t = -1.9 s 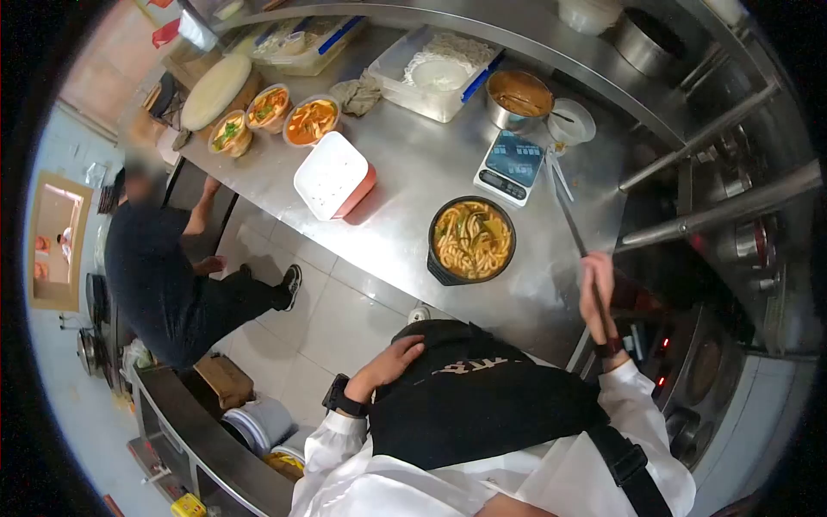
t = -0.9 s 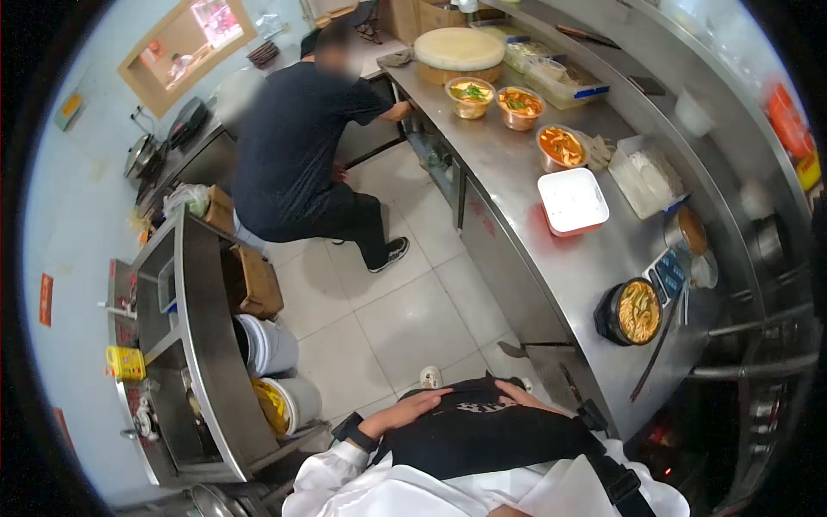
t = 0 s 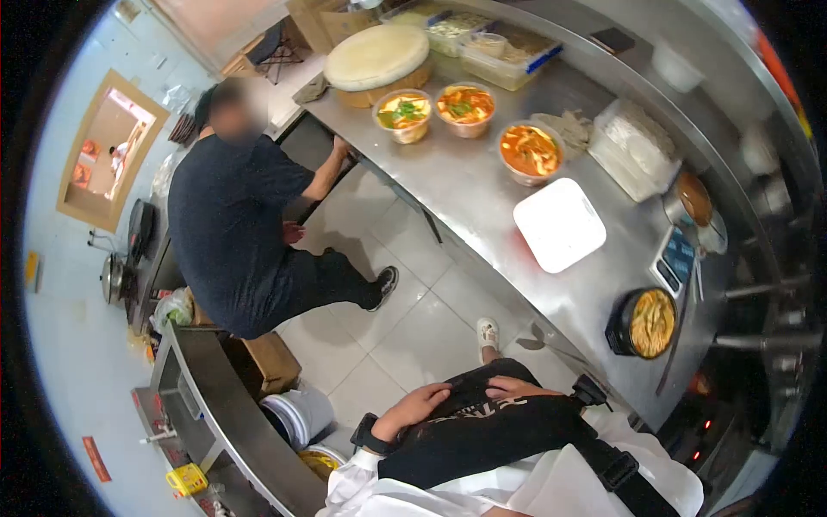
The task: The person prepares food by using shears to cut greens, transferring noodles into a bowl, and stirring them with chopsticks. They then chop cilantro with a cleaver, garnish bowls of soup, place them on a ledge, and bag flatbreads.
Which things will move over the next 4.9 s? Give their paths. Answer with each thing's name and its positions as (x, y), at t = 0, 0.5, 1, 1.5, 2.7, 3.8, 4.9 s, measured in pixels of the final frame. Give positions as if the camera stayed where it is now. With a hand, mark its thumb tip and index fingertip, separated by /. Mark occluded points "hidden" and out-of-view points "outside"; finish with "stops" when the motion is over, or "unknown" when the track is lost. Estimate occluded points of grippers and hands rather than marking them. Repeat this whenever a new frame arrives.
left hand: (448, 392)/(452, 387) (413, 336)/(419, 328) (414, 323)/(421, 319) (414, 320)/(420, 312) (426, 329)/(432, 322) (429, 340)/(436, 331) (484, 344)/(489, 337)
right hand: (488, 395)/(486, 392) (464, 360)/(463, 351) (456, 345)/(456, 344) (459, 337)/(458, 338) (464, 341)/(463, 339) (466, 349)/(467, 348) (651, 383)/(652, 377)

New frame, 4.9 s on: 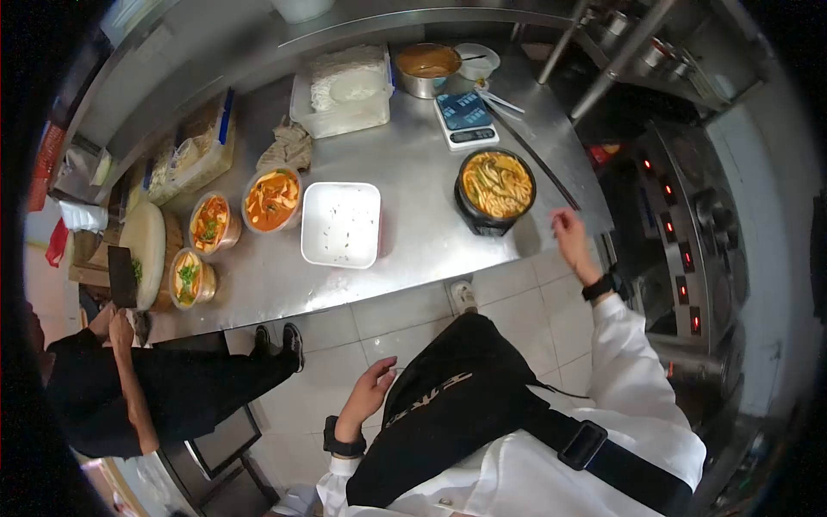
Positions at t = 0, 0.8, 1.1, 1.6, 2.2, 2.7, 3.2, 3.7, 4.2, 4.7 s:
long dark chopsticks: (535, 156) (564, 134) (651, 153) (629, 182) (582, 155) (535, 164) stops
left hand: (392, 371)/(393, 359) (484, 230)/(486, 227) (464, 227)/(464, 230) (453, 258)/(458, 258) (509, 273)/(518, 255) (461, 264)/(460, 256) (463, 233)/(457, 226) (462, 224)/(455, 218) (455, 242)/(456, 243) (311, 385)/(318, 375)
right hand: (555, 221)/(550, 218) (599, 168)/(585, 165) (718, 172)/(694, 172) (668, 175)/(646, 178) (601, 165)/(593, 161) (557, 178)/(543, 170) (508, 159)/(502, 156) (496, 153)/(490, 164) (517, 125)/(514, 125) (269, 179)/(262, 178)

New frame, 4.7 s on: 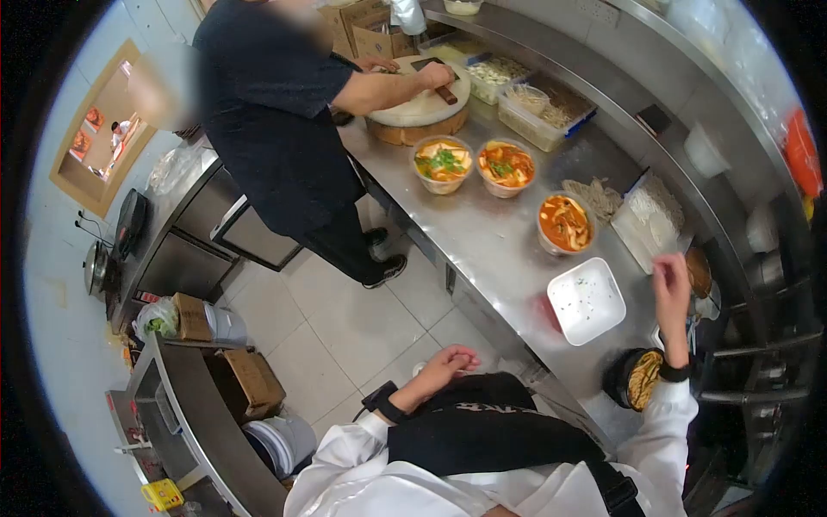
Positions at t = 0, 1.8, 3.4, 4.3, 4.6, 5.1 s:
left hand: (467, 356)/(475, 356) (614, 322)/(614, 315) (546, 412)/(544, 407) (500, 459)/(499, 455) (438, 477)/(446, 470) (286, 448)/(295, 443)
right hand: (658, 272)/(658, 267) (482, 402)/(479, 392) (567, 432)/(567, 427) (654, 400)/(658, 396) (491, 462)/(487, 454) (351, 476)/(355, 467)

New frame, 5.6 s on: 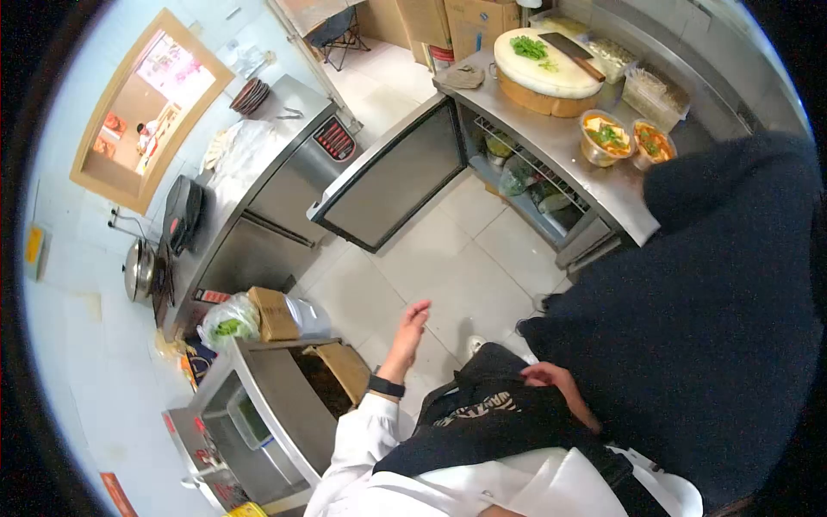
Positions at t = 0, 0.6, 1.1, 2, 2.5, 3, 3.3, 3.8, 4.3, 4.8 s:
steel refrigerator door: (392, 174) (384, 162) (422, 167) hidden hidden hidden hidden hidden hidden hidden
wooden-handled cleaver: (570, 52) (570, 52) (570, 52) (570, 52) (571, 47) (573, 42) (561, 40) (548, 45) (544, 43) (538, 42)
left hand: (426, 312)/(428, 302) (327, 190)/(326, 190) (391, 225)/(395, 232) (462, 82)/(467, 82) (499, 34)/(502, 31) (532, 46)/(535, 40) (539, 48)/(540, 41) (537, 48)/(538, 45) (533, 48)/(536, 44) (529, 48)/(533, 42)
right hand: (531, 388)/(522, 377) (466, 279)/(467, 277) (411, 238)/(411, 234) (539, 64)/(540, 57) (585, 63)/(589, 55) (573, 50)/(584, 47) (548, 39)/(561, 40) (540, 44)/(549, 43) stops

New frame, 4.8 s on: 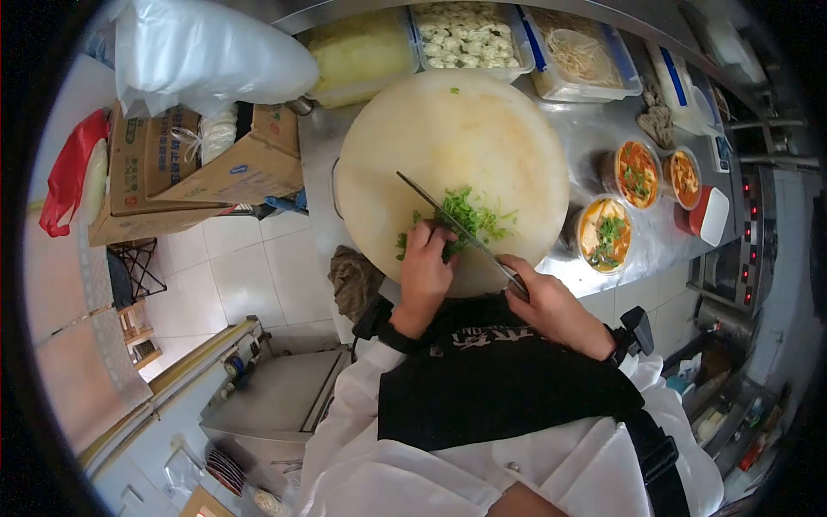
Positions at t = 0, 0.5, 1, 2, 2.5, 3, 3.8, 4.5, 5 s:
wooden-handled cleaver: (452, 224) (450, 239) (453, 227) (438, 232) (435, 239) (436, 241) (435, 237) stops
left hand: (454, 253)/(450, 238) (448, 252)/(438, 241) (442, 246)/(443, 225) (437, 257)/(437, 242) (429, 259)/(430, 243) (429, 257)/(427, 252) (429, 258)/(427, 252) (417, 265)/(415, 260) (405, 264)/(406, 257)
right hand: (513, 298)/(506, 260) (514, 305)/(506, 269) (521, 302)/(515, 262) (507, 305)/(502, 269) (504, 310)/(503, 280) (502, 309)/(495, 277) (499, 308)/(493, 276) (491, 305)/(485, 276) (490, 306)/(486, 278)

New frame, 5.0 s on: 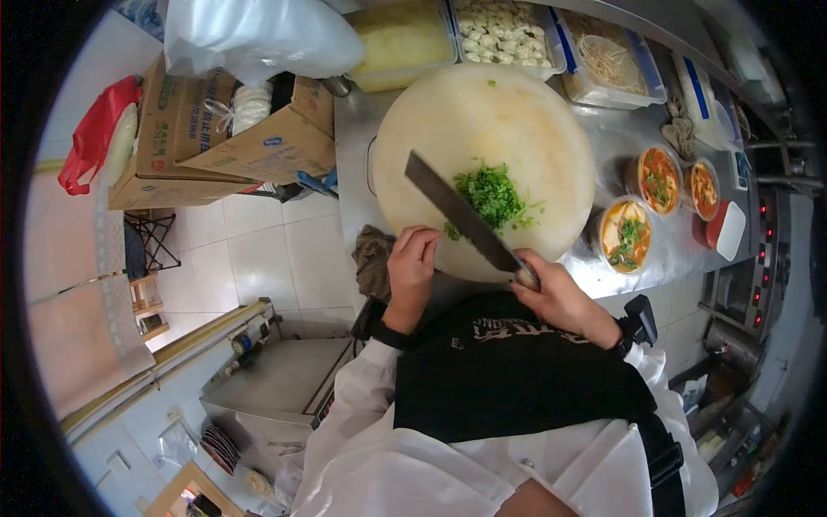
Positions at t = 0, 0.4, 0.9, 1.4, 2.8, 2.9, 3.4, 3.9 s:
wooden-handled cleaver: (463, 215) (493, 184) (537, 222) (528, 139) (512, 114) stops
pinch of chopped cilantro: hidden hidden hidden hidden (625, 194) (649, 192) (709, 187) hidden
left hand: (435, 241)/(437, 234) (506, 263)/(504, 211) (506, 235)/(503, 180) (472, 249)/(468, 201) (442, 184)/(442, 164) (441, 186)/(441, 166) (513, 190)/(503, 179) (514, 204)/(510, 191)
right hand: (517, 286)/(515, 258) (532, 271)/(529, 255) (596, 275)/(575, 242) (597, 206)/(578, 178) (642, 192)/(637, 181) (663, 191)/(658, 180) (720, 186)/(719, 182) (719, 200)/(722, 191)

